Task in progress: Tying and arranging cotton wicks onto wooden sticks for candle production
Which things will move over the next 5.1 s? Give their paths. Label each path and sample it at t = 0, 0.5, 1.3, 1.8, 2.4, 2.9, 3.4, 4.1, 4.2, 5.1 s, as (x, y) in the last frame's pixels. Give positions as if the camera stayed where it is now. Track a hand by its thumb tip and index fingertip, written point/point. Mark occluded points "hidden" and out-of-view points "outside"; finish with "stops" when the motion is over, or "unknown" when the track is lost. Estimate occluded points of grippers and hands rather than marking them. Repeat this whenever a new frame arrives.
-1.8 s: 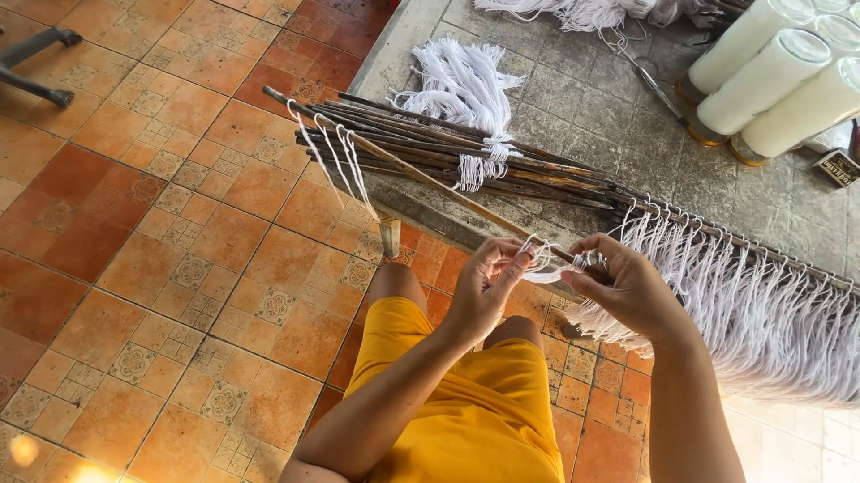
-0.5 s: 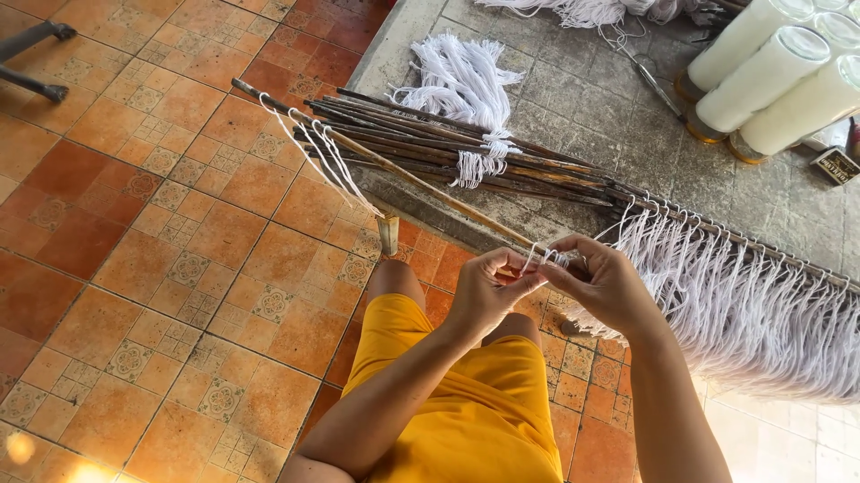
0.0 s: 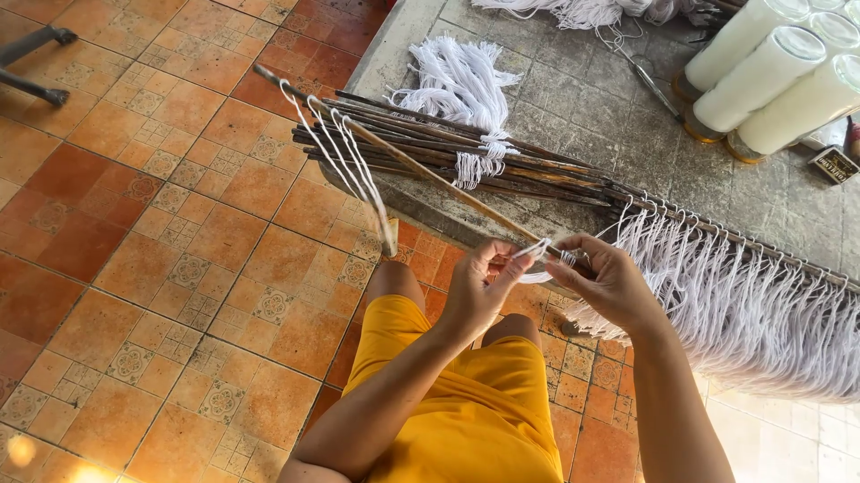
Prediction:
wooden stick with looped white wicks: (454, 192) (451, 201) (477, 207) (471, 210) (478, 213) (482, 210) (468, 185) (479, 205) (478, 204) (482, 219)
left hand: (527, 260)/(523, 263) (462, 229)/(476, 233) (452, 223)/(450, 208) (410, 213)/(411, 182) (372, 201)/(389, 168) (394, 213)/(400, 189) (461, 341)/(438, 336) (418, 221)/(398, 177) (398, 208)/(364, 166) (325, 186)/(302, 153)
right hand: (553, 272)/(553, 261) (565, 280)/(566, 284) (583, 283)/(585, 286) (589, 290)/(585, 285) (597, 292)/(590, 285) (599, 286)/(593, 279) (590, 272)/(586, 271) (602, 285)/(596, 282) (603, 287)/(596, 281) (603, 291)/(598, 288)

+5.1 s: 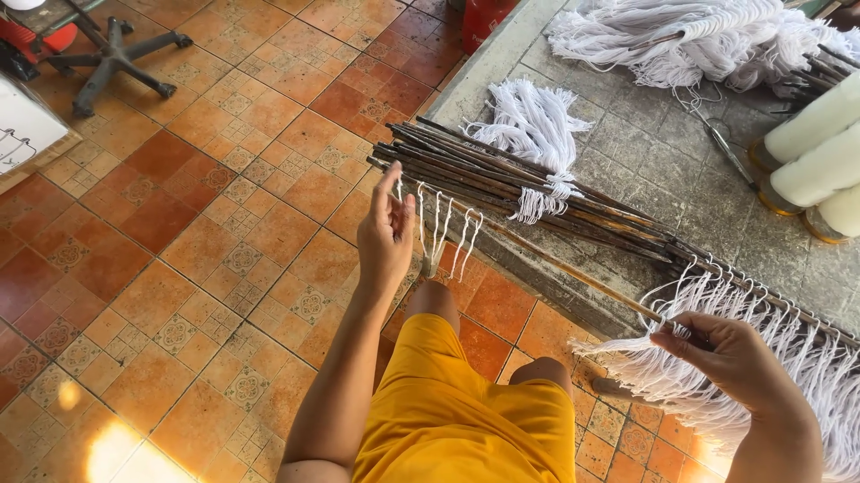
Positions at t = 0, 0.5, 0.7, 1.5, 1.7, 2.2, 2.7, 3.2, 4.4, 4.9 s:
wooden stick with looped white wicks: (542, 254) (506, 240) (520, 232) (502, 243) (491, 247) (493, 242) (501, 250) (511, 253) (511, 228) (498, 218)
left hand: (407, 200)/(394, 168) (604, 339)/(597, 306) (604, 327)/(601, 314) (568, 302)/(571, 300) (558, 294)/(562, 294) (578, 320)/(589, 320) (500, 268)/(516, 270) (433, 234)/(449, 228) (447, 257)/(459, 254) (591, 330)/(589, 292)
right hand: (660, 346)/(653, 342) (612, 333)/(601, 320) (613, 326)/(608, 313) (602, 332)/(599, 321) (591, 332)/(588, 321) (595, 328)/(591, 312) (593, 328)/(590, 331) (609, 336)/(603, 332) (632, 332)/(628, 316) (612, 319)/(606, 313)

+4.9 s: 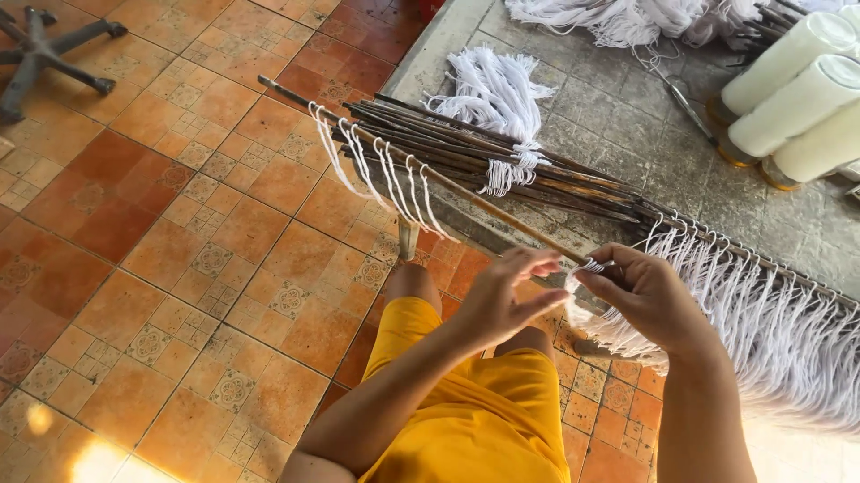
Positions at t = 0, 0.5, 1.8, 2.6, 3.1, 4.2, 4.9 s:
wooden stick with looped white wicks: (464, 193) (471, 197) (466, 212) (474, 220) (480, 210) (468, 205) (475, 217)
left hand: (563, 298)/(560, 260) (547, 273)/(557, 266) (530, 267)/(536, 255) (453, 225)/(450, 224) (476, 238)/(467, 211) (558, 298)/(550, 272) (542, 271)/(545, 268)

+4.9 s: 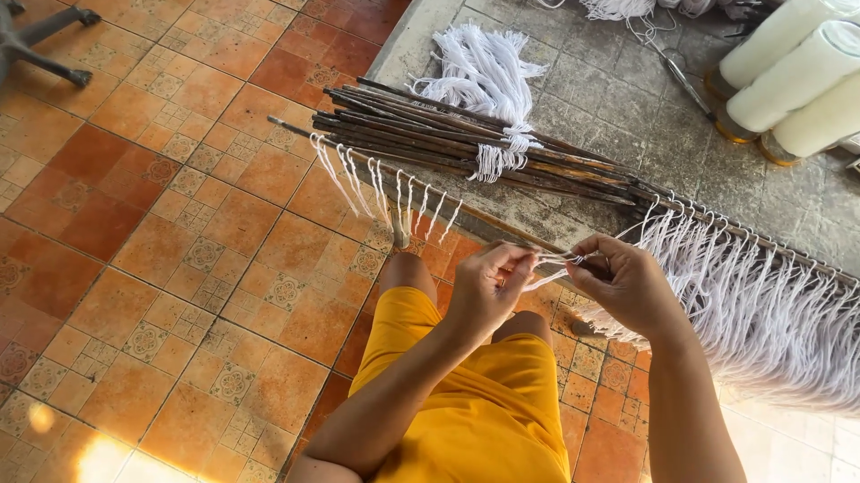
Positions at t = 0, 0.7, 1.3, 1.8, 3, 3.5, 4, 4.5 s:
wooden stick with looped white wicks: (464, 208) (451, 194) (447, 192) (452, 180) (575, 134) (635, 188) (613, 181) (597, 186)
left hand: (533, 263)/(536, 260) (479, 252)/(490, 243) (474, 236)/(488, 229) (565, 269)/(561, 263) (576, 304)/(566, 291) (752, 308)/(792, 256) (704, 274)/(724, 210) (577, 141)/(588, 114)
right hand: (572, 278)/(568, 264) (565, 275)/(560, 263) (570, 276)/(575, 262) (579, 271)/(579, 252) (804, 253)/(783, 260) (809, 294)/(783, 293) (787, 286)/(766, 279) (797, 278)/(775, 272)

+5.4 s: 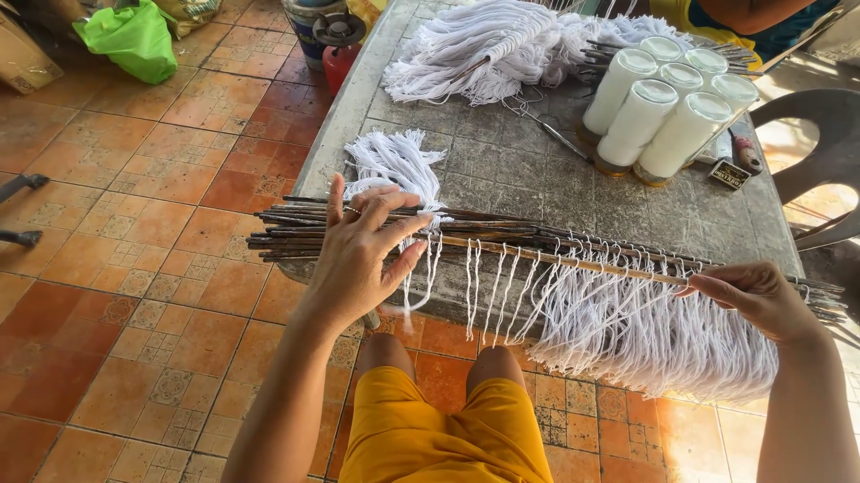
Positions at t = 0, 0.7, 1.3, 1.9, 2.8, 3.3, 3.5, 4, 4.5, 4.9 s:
wooden stick with looped white wicks: (511, 251) (499, 255) (496, 255) (491, 256) (471, 262) (463, 259) (465, 259) (474, 263) (478, 257) (482, 258)
left hand: (424, 241)/(429, 221) (454, 252)/(461, 242) (466, 258)/(470, 233) (476, 264)/(486, 235) (511, 267)/(516, 252) (480, 261)/(479, 252) (475, 262)/(477, 228) (361, 265)/(370, 241) (394, 269)/(403, 238) (392, 265)/(410, 238)
right hand: (701, 288)/(688, 289) (686, 287)/(672, 288) (678, 282)/(665, 286) (666, 278)/(655, 284) (638, 271)/(626, 272) (628, 267)/(616, 268) (634, 268)/(622, 266) (655, 279)/(642, 270) (658, 277)/(646, 277) (660, 277)/(648, 277)

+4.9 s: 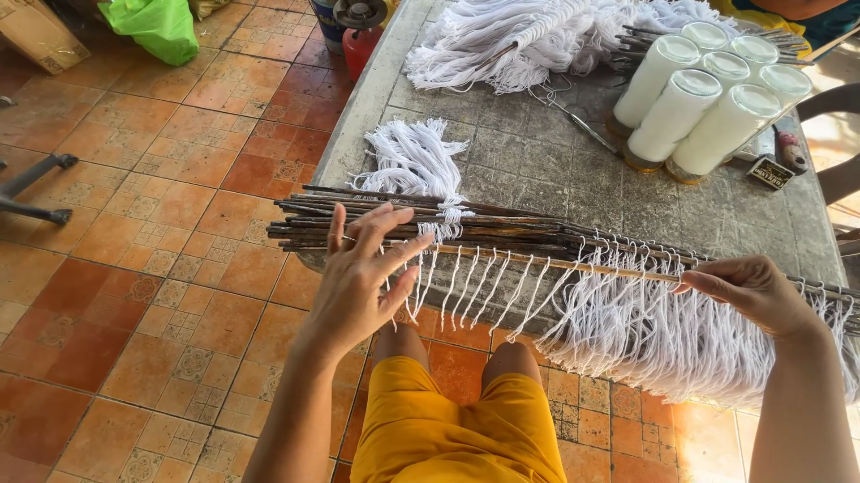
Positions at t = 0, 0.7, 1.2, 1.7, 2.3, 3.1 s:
wooden stick with looped white wicks: (503, 255) (503, 256) (512, 265) (599, 324) (735, 282) (723, 261)
left hand: (413, 265)/(433, 238) (482, 285)/(495, 247) (554, 305)/(572, 268) (605, 321)/(622, 304) (737, 285)/(739, 285) (723, 258)/(717, 241)
right hand: (692, 284)/(679, 283) (684, 283)/(671, 286) (692, 292)/(677, 296) (802, 363)/(778, 371) (813, 315)/(849, 287) (728, 262)/(750, 252)

